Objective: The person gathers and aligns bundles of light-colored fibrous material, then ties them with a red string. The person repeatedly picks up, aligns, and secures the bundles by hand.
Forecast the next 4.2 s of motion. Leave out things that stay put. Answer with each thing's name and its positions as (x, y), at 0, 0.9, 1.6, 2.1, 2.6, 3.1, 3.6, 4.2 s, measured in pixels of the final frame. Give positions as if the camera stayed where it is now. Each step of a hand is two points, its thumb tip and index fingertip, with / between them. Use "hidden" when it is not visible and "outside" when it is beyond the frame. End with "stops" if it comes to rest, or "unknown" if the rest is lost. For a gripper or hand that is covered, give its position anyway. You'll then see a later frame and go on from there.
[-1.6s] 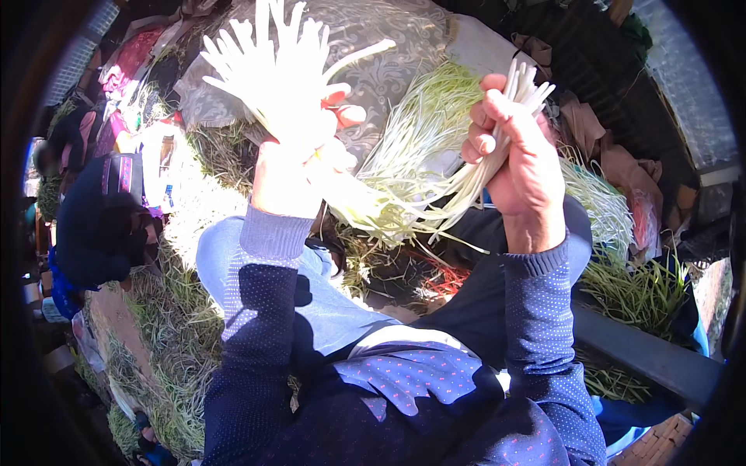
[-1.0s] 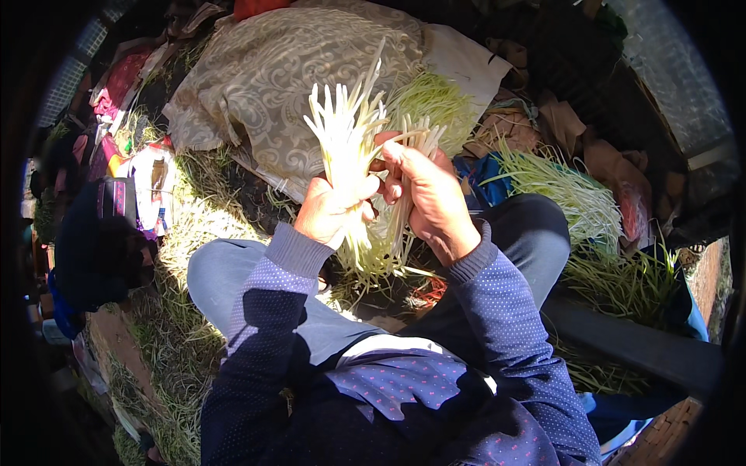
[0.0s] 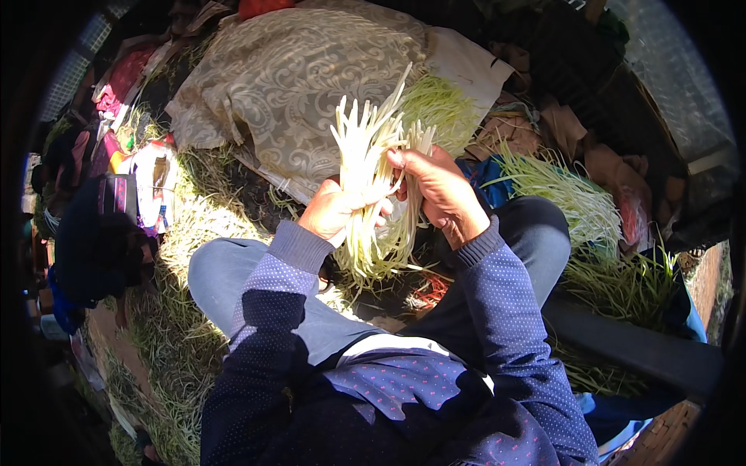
bundle of pale yellow-green stalks: (410, 192) (395, 190) (479, 160) (411, 186) (419, 185) (406, 194) (412, 192) (404, 195)
splayed bunch of pale stalks: (362, 177) (350, 173) (283, 154) (356, 178) (334, 170) (363, 179) (354, 175) (353, 175)
left hand: (378, 189)/(387, 185) (372, 177)/(378, 170) (296, 136)/(307, 128) (376, 180)/(382, 189) (352, 161)/(365, 170) (386, 187)/(390, 190) (365, 170)/(378, 178) (378, 173)/(377, 165)
right hand: (391, 149)/(386, 155) (389, 154)/(381, 155) (538, 106)/(526, 118) (408, 130)/(395, 132) (417, 132)/(406, 134) (389, 145)/(390, 157) (404, 141)/(400, 145) (385, 147)/(388, 153)

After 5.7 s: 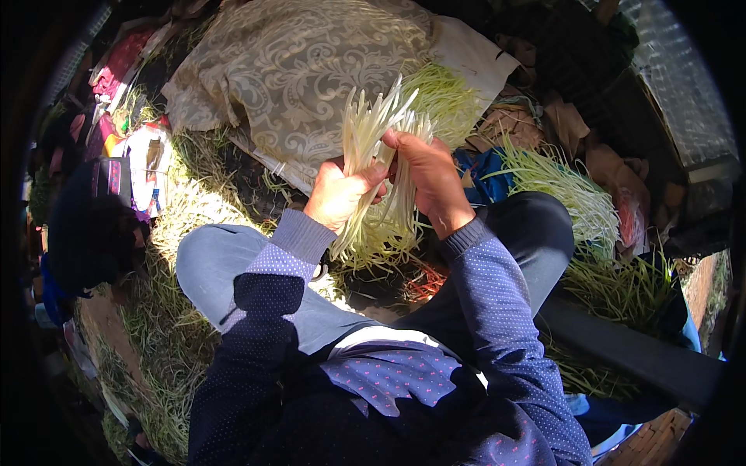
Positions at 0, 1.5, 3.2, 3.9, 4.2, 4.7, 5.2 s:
bundle of pale yellow-green stalks: (404, 184) (429, 170) (400, 189) (413, 177) (402, 186) (407, 186) (408, 186)
splayed bunch of pale stalks: (359, 169) (347, 178) (352, 173) (322, 161) (357, 173) stops
left hand: (382, 163)/(383, 167) (372, 185)/(374, 189) (376, 182)/(380, 180) (346, 156)/(353, 159) (380, 184)/(377, 190) (384, 177)/(391, 171) (378, 167)/(386, 172)
right hand: (391, 134)/(387, 140) (436, 115)/(429, 113) (389, 146)/(382, 150) (422, 125)/(415, 118) (397, 139)/(390, 135) (410, 127)/(403, 132) (402, 132)/(399, 132)

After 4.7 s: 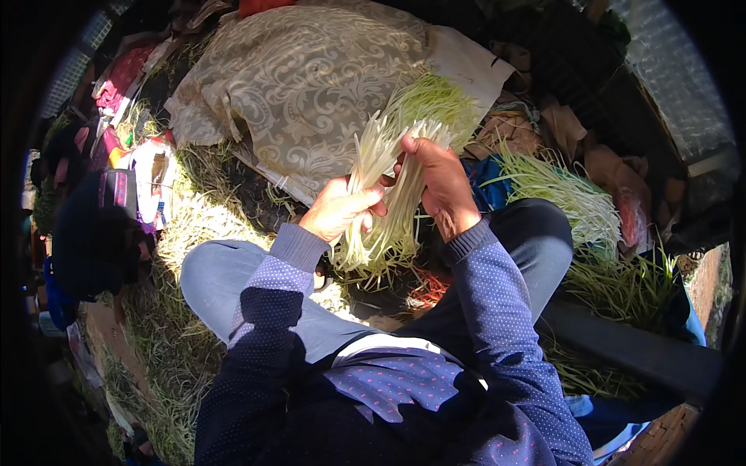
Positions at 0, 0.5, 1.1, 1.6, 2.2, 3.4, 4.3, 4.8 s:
bundle of pale yellow-green stalks: (404, 196) (406, 196) (405, 196) (407, 196) (403, 201) (383, 204) (389, 195) (399, 194)
left hand: (382, 188)/(390, 182) (376, 178)/(384, 183) (381, 181)/(386, 192) (377, 181)/(384, 187) (380, 188)/(384, 201) (386, 209)/(396, 206) (407, 206)/(416, 169) (417, 216)/(424, 199)
right hand: (405, 138)/(399, 144) (398, 144)/(395, 144) (400, 144)/(395, 146) (396, 151)/(393, 151) (386, 160)/(378, 158) (361, 174)/(366, 163) (383, 163)/(378, 155) (380, 157)/(383, 120)

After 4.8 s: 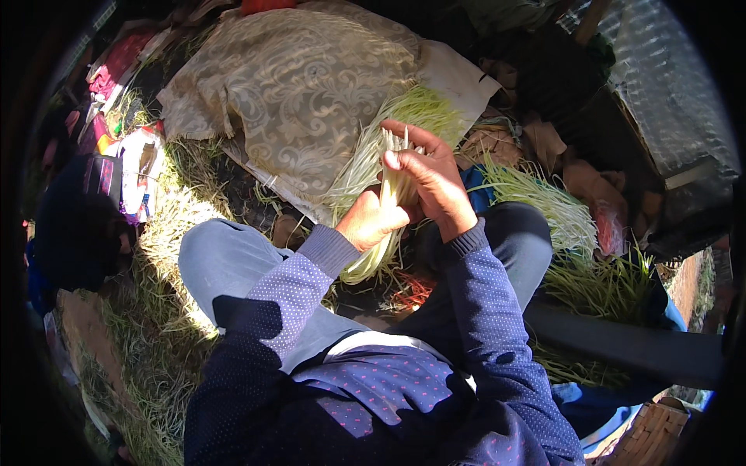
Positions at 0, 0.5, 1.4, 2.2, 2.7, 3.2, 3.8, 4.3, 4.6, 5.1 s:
bundle of pale yellow-green stalks: (394, 192) (413, 200) (442, 189) (414, 217) (430, 202) (408, 220) (409, 206) (397, 224) (392, 209) (365, 217)
left hand: (409, 215)/(415, 200) (430, 223)/(425, 185) (454, 220)/(450, 189) (452, 221)/(456, 175) (451, 216)/(457, 192) (442, 212)/(448, 184) (430, 209)/(438, 187) (421, 213)/(436, 190) (414, 181)/(422, 154) (395, 179)/(390, 152)
right hand: (382, 155)/(383, 122) (398, 174)/(400, 129) (398, 131)/(410, 107) (391, 178)/(399, 156) (399, 143)/(407, 122) (400, 179)/(388, 163) (433, 128)/(411, 112) (386, 174)/(382, 161) (430, 168)/(399, 148) (351, 245)/(345, 221)

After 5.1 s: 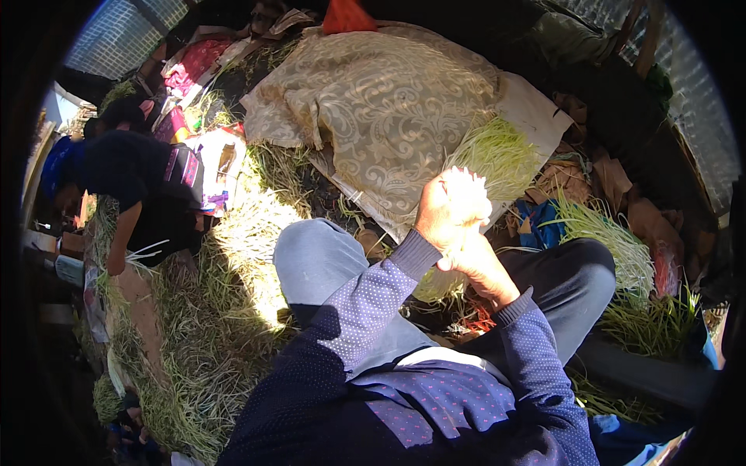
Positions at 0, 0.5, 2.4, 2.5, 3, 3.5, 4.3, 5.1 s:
bundle of pale yellow-green stalks: (455, 239) (453, 235) hidden (595, 211) (568, 226) (588, 193) (570, 227) (558, 240)
left hand: (485, 206)/(481, 181) (397, 130)/(400, 120) (470, 286)/(464, 284) (471, 284)/(463, 281) (470, 284)/(460, 279) (463, 276)/(456, 268) (507, 252)/(507, 248) (521, 232)/(511, 177)

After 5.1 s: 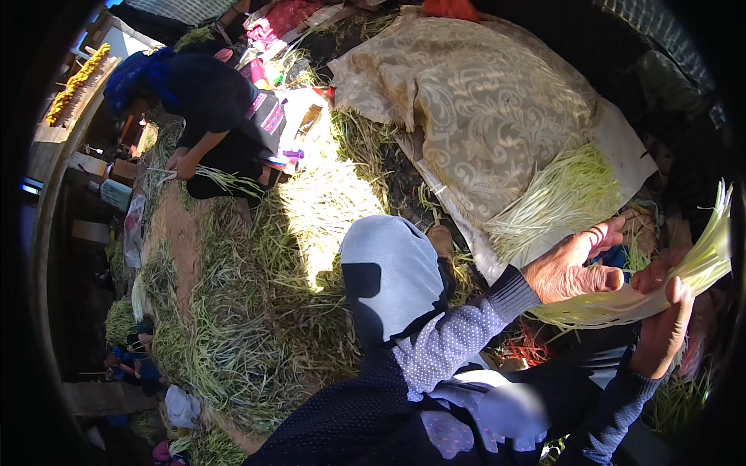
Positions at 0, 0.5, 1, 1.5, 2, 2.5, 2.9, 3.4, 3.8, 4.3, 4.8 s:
bundle of pale yellow-green stalks: (635, 301) (612, 259) (455, 238) (340, 293) (312, 288) (311, 285) (315, 287) stops
left hand: (610, 285)/(607, 219) (591, 336)/(600, 272) (479, 269)/(477, 247) (235, 264)/(241, 248) (198, 257)/(206, 245) (205, 249)/(214, 236) (212, 249)/(221, 237) stops
right hand: (677, 283)/(671, 257) (613, 258)/(602, 233) (479, 320)/(492, 251) (515, 297)/(519, 277) (509, 315)/(508, 302) (478, 309)/(477, 294) (471, 337)/(470, 324) (515, 277)/(515, 271) (472, 288)/(470, 285) (507, 260)/(506, 248) (444, 278)/(445, 276)

